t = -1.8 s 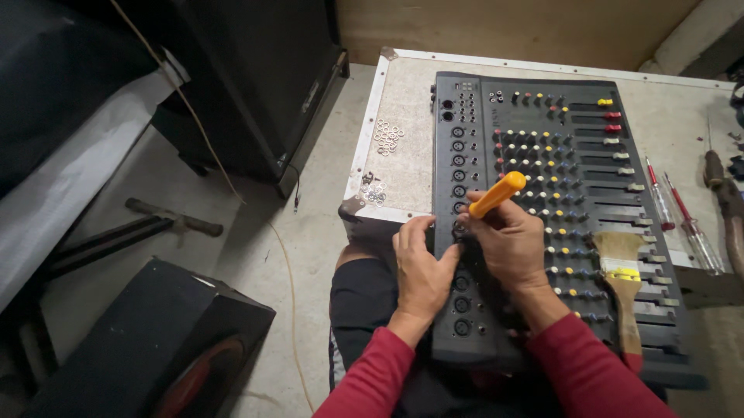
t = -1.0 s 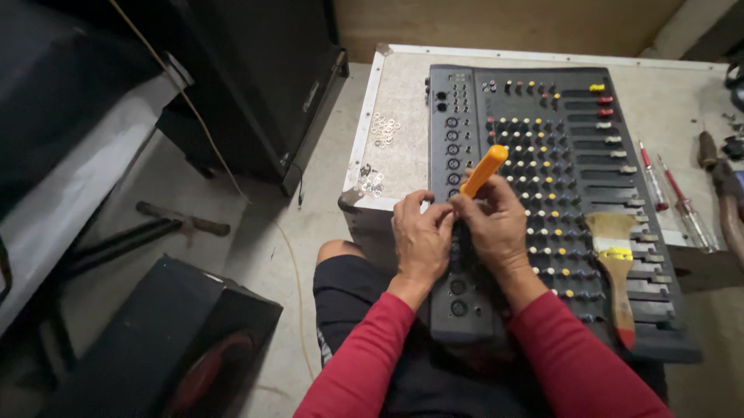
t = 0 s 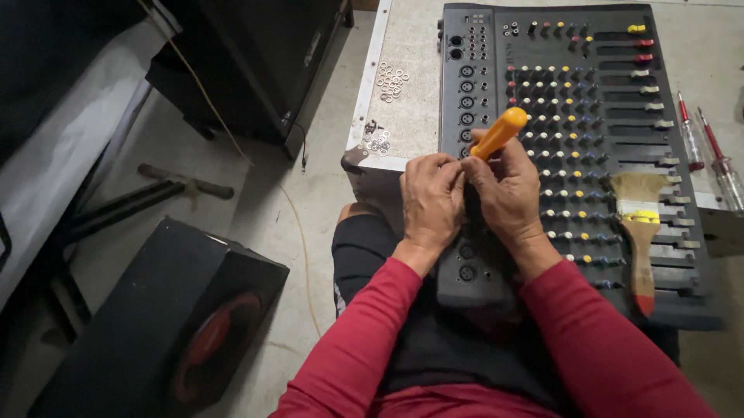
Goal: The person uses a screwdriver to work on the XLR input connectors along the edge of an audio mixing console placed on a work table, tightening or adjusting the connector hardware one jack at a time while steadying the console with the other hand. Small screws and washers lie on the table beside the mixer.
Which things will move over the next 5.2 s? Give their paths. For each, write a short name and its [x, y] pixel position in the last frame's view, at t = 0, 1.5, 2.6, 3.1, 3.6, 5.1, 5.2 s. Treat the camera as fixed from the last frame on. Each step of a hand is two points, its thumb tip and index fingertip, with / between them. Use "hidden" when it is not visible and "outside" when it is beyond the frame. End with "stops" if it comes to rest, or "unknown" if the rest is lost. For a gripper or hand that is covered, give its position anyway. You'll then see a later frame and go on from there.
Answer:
left hand: [466, 175]/[462, 165] [469, 167]/[462, 159] [265, 254]/[239, 226] unknown
right hand: [469, 161]/[477, 136] [476, 155]/[474, 159] [467, 155]/[473, 141] [466, 151]/[473, 135] [462, 155]/[467, 157] [470, 159]/[484, 129] [473, 160]/[486, 129]

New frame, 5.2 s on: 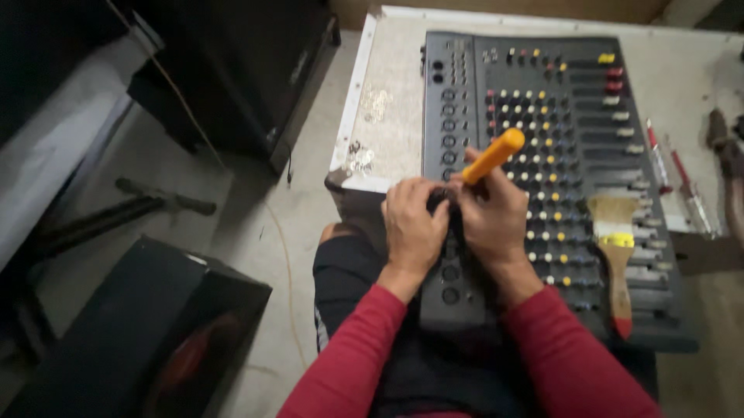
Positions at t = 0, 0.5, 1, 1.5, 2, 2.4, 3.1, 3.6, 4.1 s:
yellow-handled screwdriver: [484, 164] [477, 161] [483, 179] [494, 180] [496, 182] [514, 166] [508, 181] [504, 191] [504, 191]
left hand: [448, 204]/[441, 186] [445, 214]/[425, 188] [445, 221]/[429, 199] [448, 217]/[443, 201] [445, 223]/[436, 208] [442, 214]/[438, 208] [377, 181]/[375, 175] [365, 161]/[363, 148] [356, 150]/[352, 147]
right hand: [456, 180]/[468, 150] [452, 191]/[452, 167] [457, 203]/[461, 173] [464, 206]/[465, 172] [463, 205]/[469, 172] [475, 188]/[485, 158] [475, 191]/[480, 174] [474, 192]/[477, 179] [471, 191]/[475, 177]

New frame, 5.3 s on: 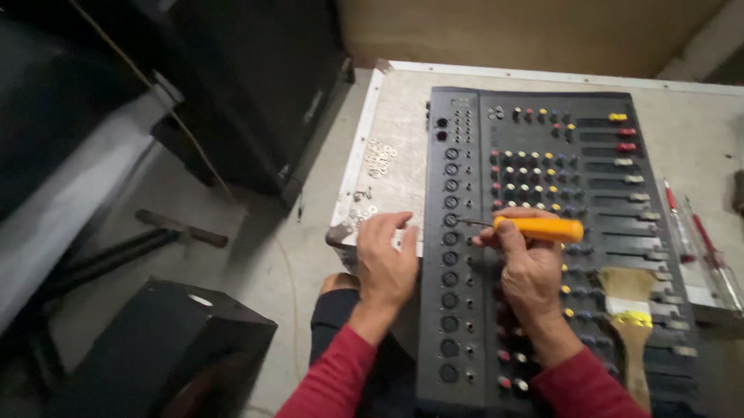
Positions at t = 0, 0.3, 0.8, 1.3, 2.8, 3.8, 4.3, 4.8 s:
yellow-handled screwdriver: [521, 228] [524, 222] [532, 220] [519, 229] [490, 221] [487, 206] [491, 214] [510, 207]
left hand: [413, 229]/[407, 215] [478, 288]/[419, 219] [480, 285]/[428, 219] [480, 281]/[434, 218] [485, 229]/[498, 216] [499, 224]/[508, 213] [420, 239]/[422, 238] [477, 292]/[464, 263]
right hand: [504, 222]/[508, 212] [499, 230]/[570, 191] [511, 226]/[580, 188] [499, 235]/[546, 202] [472, 192]/[504, 197] [488, 205]/[478, 175] [481, 210]/[490, 163] [502, 202]/[514, 176]

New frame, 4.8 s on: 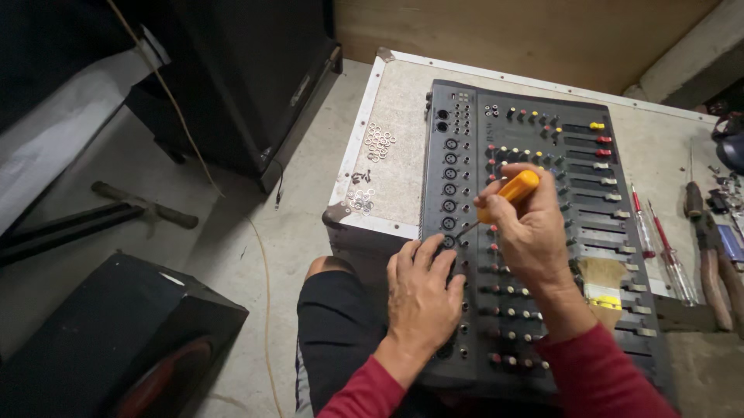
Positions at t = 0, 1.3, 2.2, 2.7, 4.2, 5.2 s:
right hand: [492, 195]/[504, 172] [461, 228]/[465, 201] [460, 227]/[464, 205] [462, 226]/[468, 201] stops

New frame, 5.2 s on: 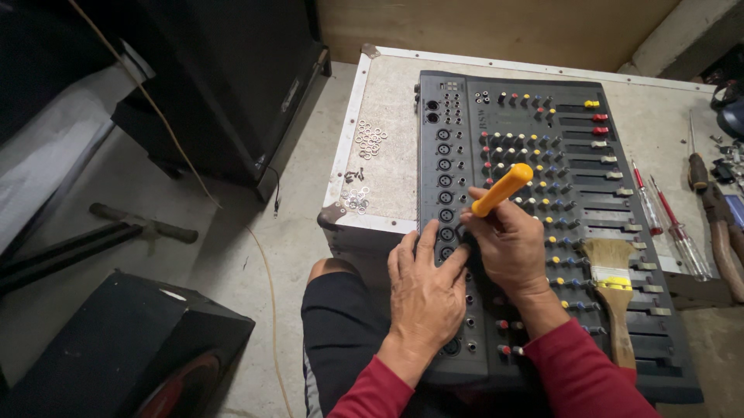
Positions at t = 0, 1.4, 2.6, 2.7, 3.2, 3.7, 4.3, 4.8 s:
yellow-handled screwdriver: [493, 197] [489, 197] [493, 191] [490, 200] [491, 200] [487, 195] [478, 190] [485, 186]

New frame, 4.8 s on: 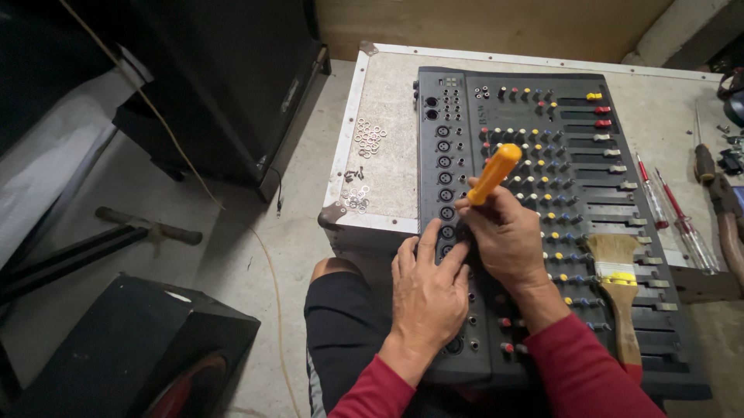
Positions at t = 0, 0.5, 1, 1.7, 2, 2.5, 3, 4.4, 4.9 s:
yellow-handled screwdriver: [487, 182] [467, 194] [492, 179] [489, 186] [489, 184] [490, 185] [494, 183] [495, 173] [495, 174]
left hand: [463, 271]/[463, 243] [461, 270]/[466, 240] [465, 271]/[463, 245] [488, 290]/[478, 268] [486, 289]/[476, 267] [485, 290]/[474, 268] [484, 290]/[476, 266] [451, 227]/[446, 221] [448, 224]/[441, 219]

